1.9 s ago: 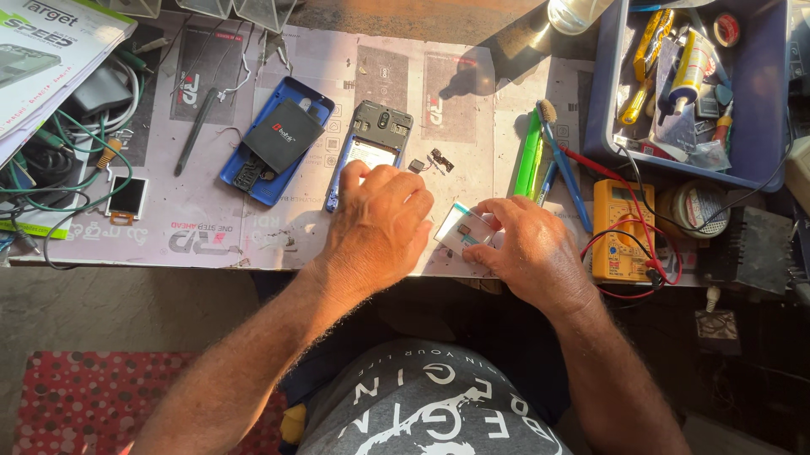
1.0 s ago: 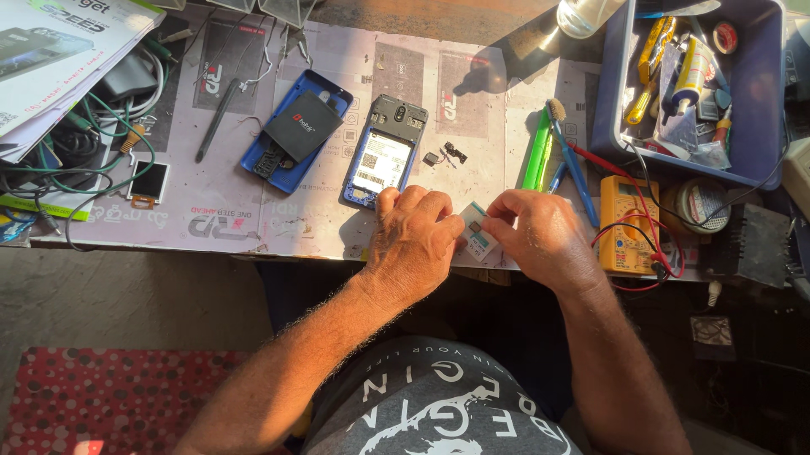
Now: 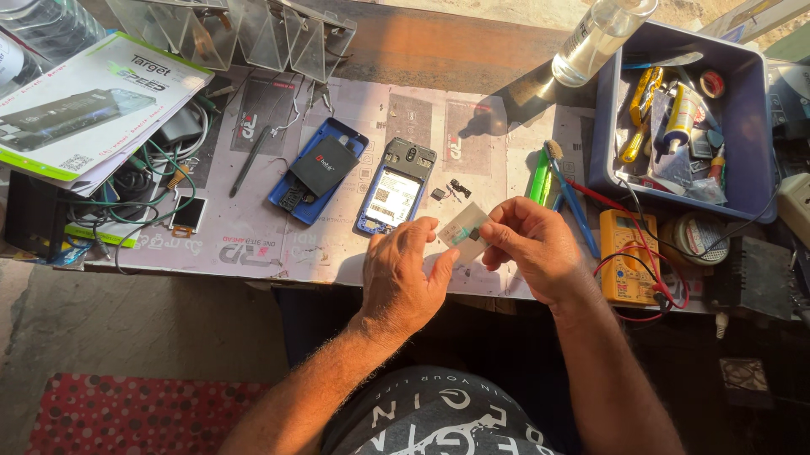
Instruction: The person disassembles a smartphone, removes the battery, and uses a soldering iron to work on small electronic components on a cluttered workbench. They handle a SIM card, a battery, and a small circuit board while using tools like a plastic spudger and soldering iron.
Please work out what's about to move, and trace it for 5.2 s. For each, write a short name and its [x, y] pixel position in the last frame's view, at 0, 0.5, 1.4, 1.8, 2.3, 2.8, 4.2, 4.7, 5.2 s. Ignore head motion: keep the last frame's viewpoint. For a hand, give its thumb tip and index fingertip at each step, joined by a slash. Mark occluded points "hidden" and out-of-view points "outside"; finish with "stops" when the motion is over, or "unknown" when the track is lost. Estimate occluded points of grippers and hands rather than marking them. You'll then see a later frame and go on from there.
small white and teal plastic packet: [464, 233] [458, 230] [477, 217] [474, 199] [459, 203] [430, 174] [248, 252] [257, 229] [241, 222]
left hand: [452, 253]/[435, 224] [442, 219]/[437, 218] [460, 221]/[452, 221] [451, 202]/[445, 199] [449, 205]/[432, 206] [419, 174]/[413, 153] [261, 207]/[260, 206] [288, 189]/[275, 189] [280, 169]/[268, 175]
right hand: [485, 226]/[488, 229] [467, 235]/[465, 224] [474, 224]/[474, 218] [474, 226]/[471, 213] [467, 229]/[466, 212] [466, 239]/[463, 238] [407, 266]/[408, 241] [384, 234]/[385, 213] [361, 195]/[358, 190]

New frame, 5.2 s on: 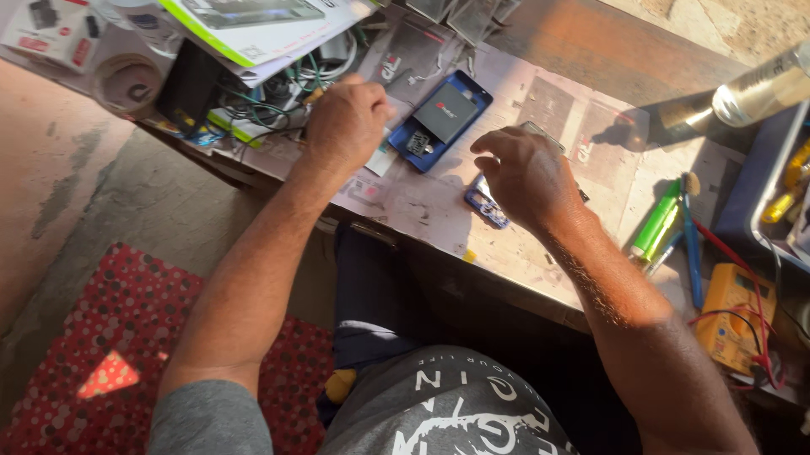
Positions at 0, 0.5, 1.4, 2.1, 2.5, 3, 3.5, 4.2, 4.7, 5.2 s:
short thin curled wire: hidden hidden hidden hidden hidden [499, 186] [538, 205] [588, 230] stops
left hand: [395, 106]/[381, 109] [454, 174]/[453, 151] [329, 159]/[317, 141] [356, 141]/[358, 117] [404, 91]/[405, 102] [498, 179]/[492, 176] [564, 227]/[568, 219] [522, 195]/[523, 185] [509, 196]/[514, 192] [478, 191]/[481, 188]
right hand: [475, 156]/[472, 150] [556, 279]/[556, 268] [591, 225]/[598, 189] [547, 218]/[547, 187] [528, 229]/[530, 193] [558, 244]/[565, 208] [593, 265]/[595, 254] [615, 238]/[620, 229] [608, 318]/[634, 307] [804, 382]/outside

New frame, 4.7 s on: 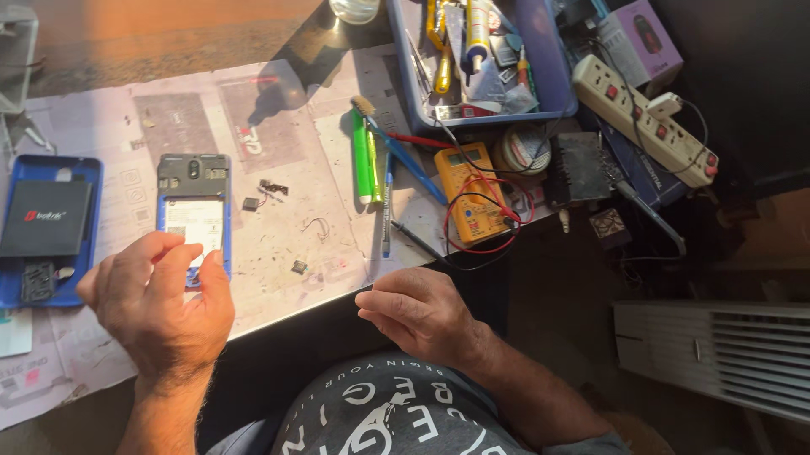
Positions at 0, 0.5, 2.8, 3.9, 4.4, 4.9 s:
left hand: [208, 258]/[199, 258] [188, 264]/[183, 263] [159, 252]/[141, 246] [164, 258]/[139, 254] unknown
right hand: [361, 315]/[364, 298] [526, 246]/[538, 241] [645, 134]/[638, 130] [746, 163]/[758, 155] [683, 136]/[697, 114] [640, 149]/[635, 123]

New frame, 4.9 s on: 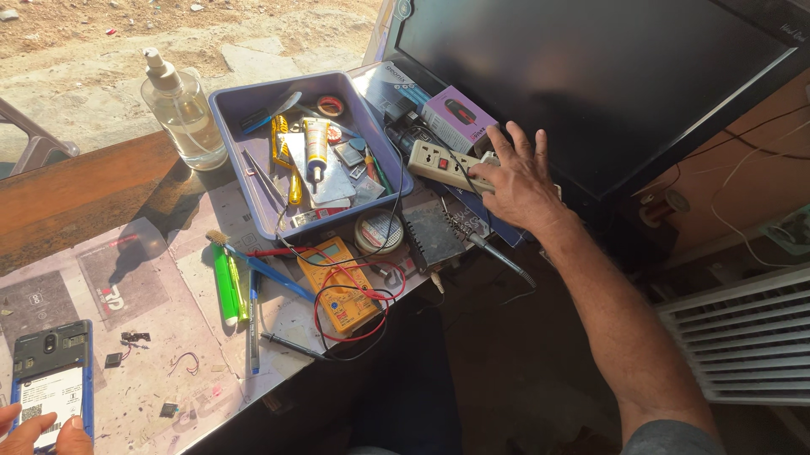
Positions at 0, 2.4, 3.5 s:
left hand: [61, 405]/[38, 405] [64, 405]/[47, 407] [136, 413]/[120, 408]
right hand: [486, 196]/[473, 177] [491, 169]/[497, 156] [438, 271]/[444, 254]

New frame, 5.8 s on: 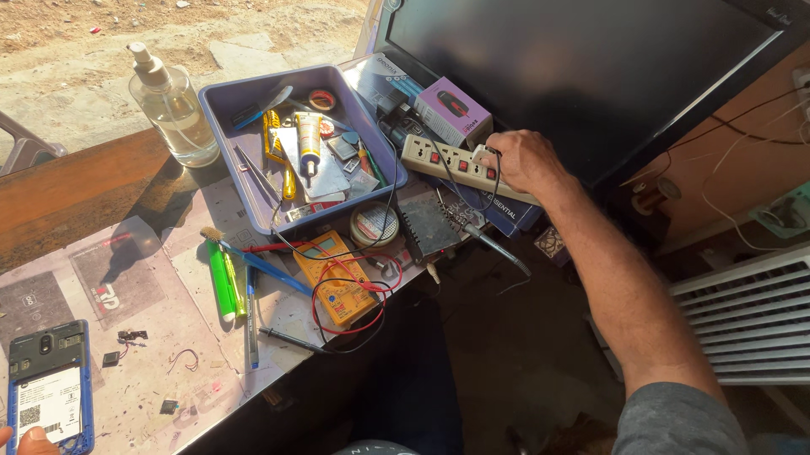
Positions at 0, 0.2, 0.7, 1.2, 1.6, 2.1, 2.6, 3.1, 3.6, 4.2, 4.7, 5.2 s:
soldering iron: [489, 241] [489, 241] [489, 241] [535, 254] outside [631, 424] [528, 300] [510, 296] [507, 251] [500, 217] stops
left hand: [48, 408]/[26, 410] [39, 419]/[17, 421] [271, 357]/[262, 337] [451, 248]/[435, 237] [448, 307]/[452, 297] [446, 350]/[450, 333] [439, 194]/[464, 192] [452, 202]/[462, 207] [458, 203]/[466, 206] [470, 198]/[471, 191] [476, 206]/[480, 188] [475, 187]/[471, 183]
right hand: [481, 163]/[494, 159] [488, 159]/[492, 144] [502, 291]/[516, 289] [560, 273]/[569, 263] [658, 398]/[661, 380] [666, 396]/[678, 381] [519, 335]/[519, 316] [509, 328]/[504, 310] [497, 286]/[501, 270] [462, 234]/[508, 222] stops

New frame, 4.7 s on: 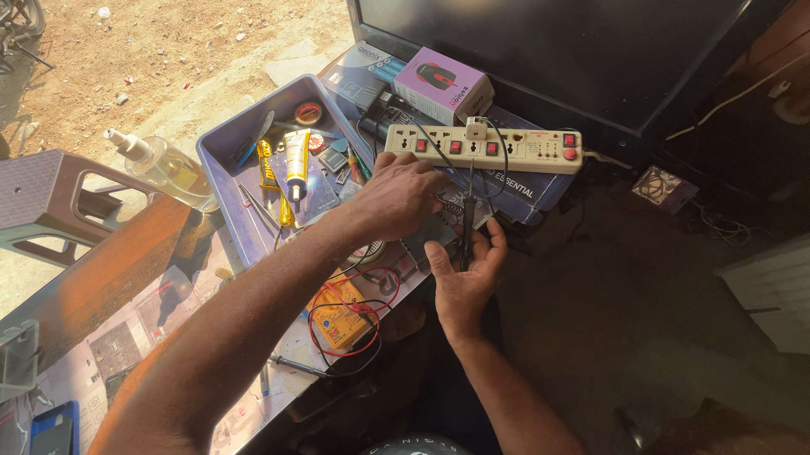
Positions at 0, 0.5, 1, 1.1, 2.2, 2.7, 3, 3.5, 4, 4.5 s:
soldering iron: [468, 217] [465, 213] [466, 215] [465, 215] [469, 219] [496, 238] [489, 284] [491, 242] [472, 216] [467, 244]
small bundle of solder wire: hidden hidden [415, 208] [414, 208] [424, 204] [429, 202] [425, 204] [425, 210] [407, 231] [382, 263]
left hand: [441, 210]/[447, 187] [438, 189]/[433, 185] [407, 211]/[404, 211] [410, 211]/[401, 204] [409, 206]/[417, 205] [422, 219]/[418, 202] [409, 215]/[417, 205] [404, 219]/[413, 202] [402, 221]/[414, 201] [376, 258]/[386, 247]
right hand: [430, 246]/[484, 218] [427, 246]/[484, 215] [428, 245]/[481, 215] [428, 245]/[481, 216] [430, 246]/[486, 217] [482, 268]/[501, 245] [500, 302]/[508, 289] [503, 252]/[506, 242] [479, 216]/[486, 213] [470, 254]/[480, 227]

